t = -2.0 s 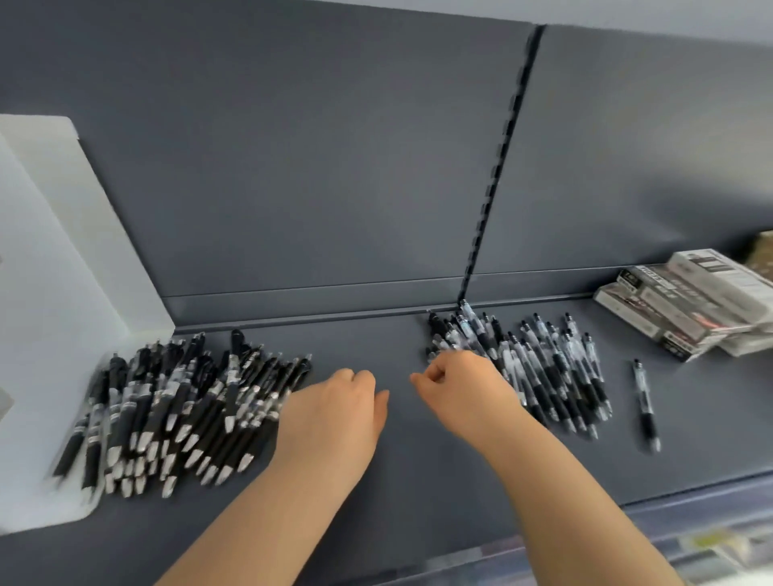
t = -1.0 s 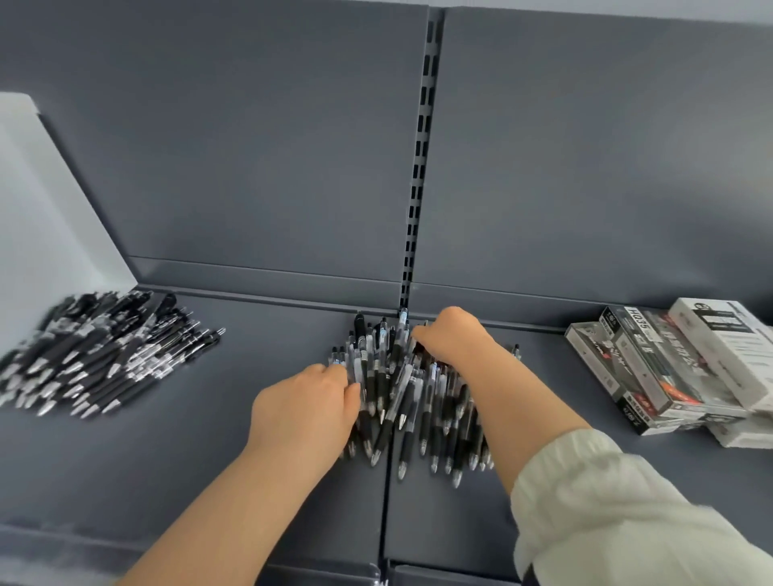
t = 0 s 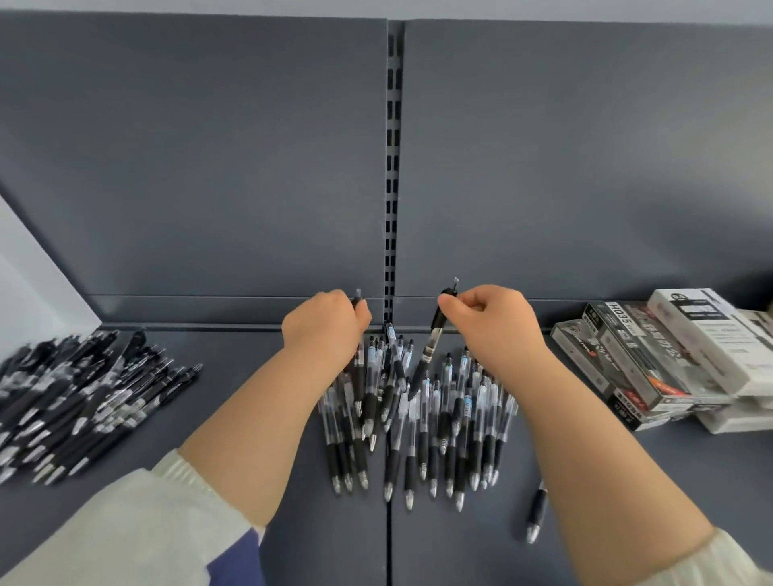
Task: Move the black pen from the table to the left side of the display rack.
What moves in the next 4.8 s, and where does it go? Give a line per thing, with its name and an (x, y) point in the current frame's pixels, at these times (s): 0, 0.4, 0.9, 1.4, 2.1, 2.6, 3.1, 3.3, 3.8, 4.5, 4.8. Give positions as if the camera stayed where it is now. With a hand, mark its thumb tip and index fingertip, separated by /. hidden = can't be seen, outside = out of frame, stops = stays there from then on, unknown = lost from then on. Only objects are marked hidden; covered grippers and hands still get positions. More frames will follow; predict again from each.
black retractable pen: (431, 342) (328, 350) (103, 403) (110, 384) stops
black retractable pen: (359, 350) (265, 382) (21, 413) (54, 406) (93, 397) stops
black retractable pen: hidden hidden hidden hidden hidden hidden hidden hidden hidden (408, 378) (441, 381)
black retractable pen: hidden hidden hidden hidden hidden hidden hidden hidden (359, 391) (359, 391) (367, 362)
left hand: (355, 294)/(338, 322) (271, 305)/(242, 339) (45, 324)/(14, 349) (85, 309)/(65, 324) (266, 366)/(244, 368) (346, 440)/(374, 385) (351, 422)/(359, 402) (357, 424)/(367, 403) (319, 411)/(322, 407) (354, 403)/(344, 402) (346, 426)/(343, 385)
right hand: (444, 290)/(458, 324) (331, 292)/(359, 319) (106, 342)/(132, 351) (131, 321)/(132, 352) (323, 373)/(336, 405) (391, 419)/(365, 381) (412, 413)/(403, 407) (390, 428)/(378, 408) (392, 435)/(405, 445) (431, 400)/(450, 427) (458, 410)/(468, 437)

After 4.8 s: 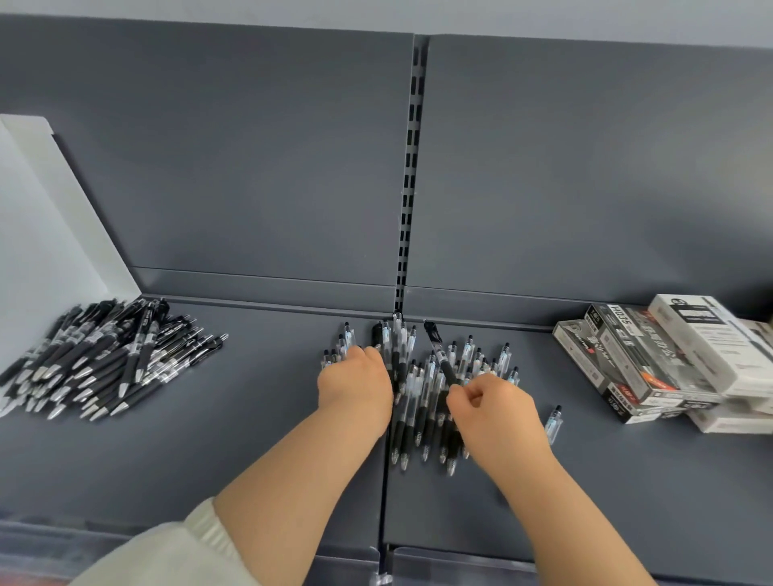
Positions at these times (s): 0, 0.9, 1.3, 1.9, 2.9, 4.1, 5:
black retractable pen: (443, 359) (441, 359) (442, 365) (307, 347) (101, 345) hidden hidden
black retractable pen: (377, 342) (337, 357) (371, 358) (256, 355) (60, 334) hidden hidden
left hand: (354, 397)/(354, 362) (298, 420)/(326, 386) (332, 412)/(354, 385) (258, 363)/(241, 381) (58, 356)/(36, 367) outside (68, 308)/(56, 317)
right hand: (457, 386)/(465, 412) (455, 381)/(465, 407) (452, 390)/(462, 416) (317, 371)/(328, 397) (97, 354)/(104, 382) (60, 354)/(45, 375) (157, 339)/(142, 350)

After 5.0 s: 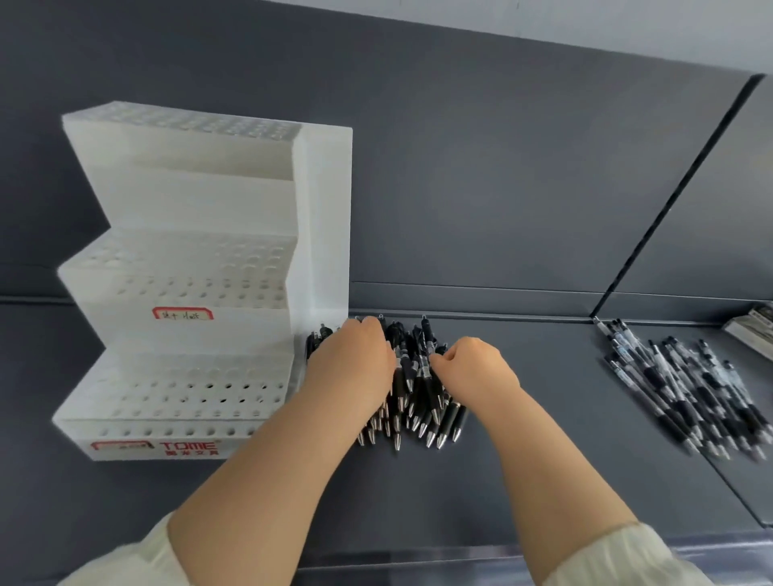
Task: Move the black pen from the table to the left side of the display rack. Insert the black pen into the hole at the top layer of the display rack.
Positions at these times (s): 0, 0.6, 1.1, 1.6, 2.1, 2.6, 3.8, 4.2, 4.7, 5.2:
black retractable pen: hidden (412, 319) (291, 234) (5, 112) (88, 188) (106, 200) stops
black retractable pen: hidden (440, 326) (370, 231) (182, 150) (159, 155) (49, 128) (94, 203) stops
left hand: (379, 333)/(371, 343) (409, 316)/(398, 337) (313, 241)/(309, 253) (39, 126)/(26, 118) (106, 191)/(103, 192) (111, 207)/(107, 226) (26, 220)/(37, 251) (195, 285)/(167, 288) (393, 341)/(396, 353) (397, 319)/(382, 315)
right hand: (441, 357)/(461, 371) (440, 326)/(460, 350) (370, 244)/(363, 233) (187, 165)/(179, 162) (169, 176)/(151, 158) (75, 138)/(34, 123) (111, 201)/(129, 196) (277, 254)/(275, 247) (492, 352)/(489, 354) (418, 329)/(449, 348)

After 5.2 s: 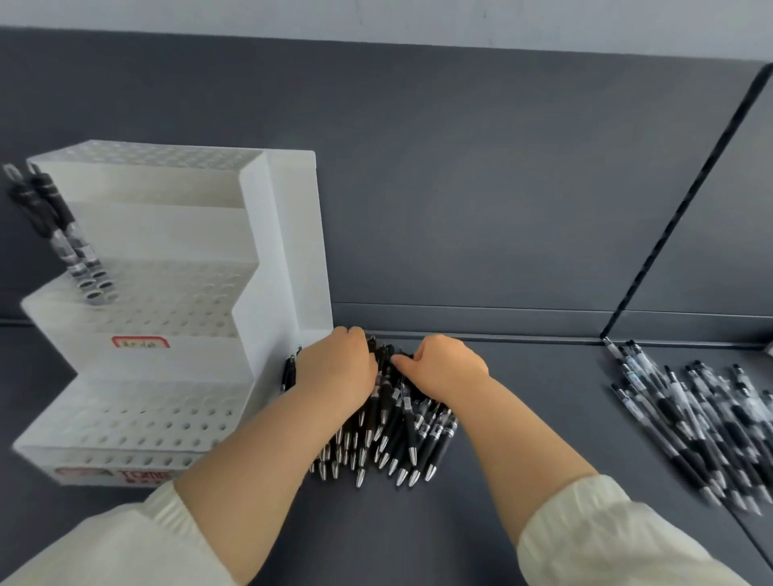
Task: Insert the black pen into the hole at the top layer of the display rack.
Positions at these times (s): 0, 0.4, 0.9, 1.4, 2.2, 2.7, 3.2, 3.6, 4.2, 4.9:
black retractable pen: (407, 411) (417, 381) (409, 307) (49, 133) outside (12, 208) (37, 230) (48, 225) (44, 244) (44, 244)
black retractable pen: hidden hidden (354, 310) outside outside outside outside outside (21, 249) (21, 249)
left hand: (372, 342)/(359, 337) (388, 336)/(365, 336) (347, 258)/(351, 249) outside outside outside outside outside outside (252, 343)/(253, 336)
right hand: (396, 352)/(427, 373) (413, 323)/(427, 348) (406, 245)/(400, 241) outside outside outside outside outside outside/(39, 210) (305, 290)/(318, 310)

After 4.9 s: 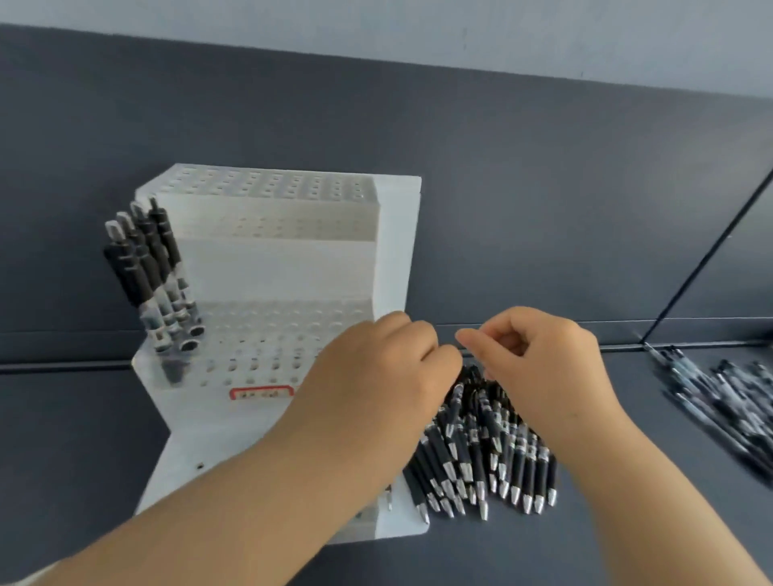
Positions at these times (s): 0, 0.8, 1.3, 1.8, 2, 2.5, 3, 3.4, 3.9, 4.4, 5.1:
black retractable pen: hidden hidden (486, 385) (456, 305) (344, 274) (203, 211) (191, 253) (198, 266) hidden hidden hidden
black retractable pen: hidden hidden (458, 362) (384, 314) (243, 308) (70, 334) (89, 340) (49, 222) (180, 214) (193, 253) (193, 267)
left hand: (404, 388)/(422, 383) (455, 376)/(445, 368) (488, 330)/(477, 306) (416, 280)/(407, 235) (194, 287)/(198, 213) outside outside outside (172, 159)/(163, 123) (174, 172)/(177, 168) (351, 319)/(342, 302)
right hand: (456, 328)/(473, 349) (478, 358)/(499, 373) (482, 325)/(486, 351) (473, 219)/(458, 226) (364, 176)/(344, 172) (231, 141)/(190, 113) (180, 196)/(171, 167) (176, 212)/(177, 192) (242, 187)/(238, 178) (243, 198)/(233, 181) (371, 280)/(357, 263)

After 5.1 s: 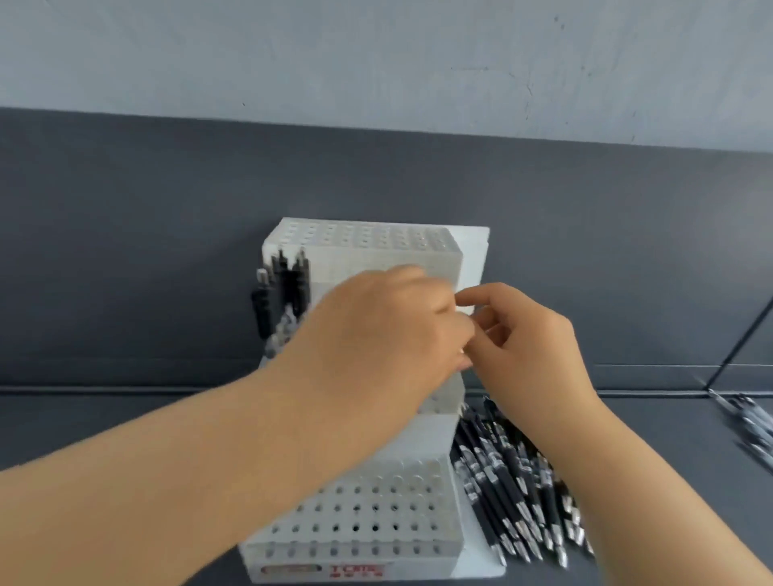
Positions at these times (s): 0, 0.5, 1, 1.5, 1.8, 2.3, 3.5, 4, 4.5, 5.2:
black retractable pen: hidden hidden hidden (552, 457) (578, 408) (551, 356) (277, 308) (282, 318) hidden hidden
black retractable pen: hidden hidden hidden (510, 399) (534, 370) (497, 368) (181, 376) (191, 335) (260, 283) (269, 333)
left hand: (459, 356)/(445, 341) (544, 478)/(551, 475) (511, 429)/(496, 423) (513, 396)/(492, 400) (543, 368)/(527, 343) (530, 351)/(503, 338) (192, 357)/(186, 341) (203, 306)/(213, 296) (273, 239)/(284, 229) (270, 262)/(283, 239)
right hand: (459, 321)/(447, 306) (604, 446)/(602, 455) (532, 418)/(543, 419) (532, 396)/(544, 406) (559, 354)/(575, 358) (583, 314)/(555, 310) (267, 264)/(282, 259) (289, 266)/(303, 267) (315, 270)/(330, 285) (331, 274)/(340, 307)

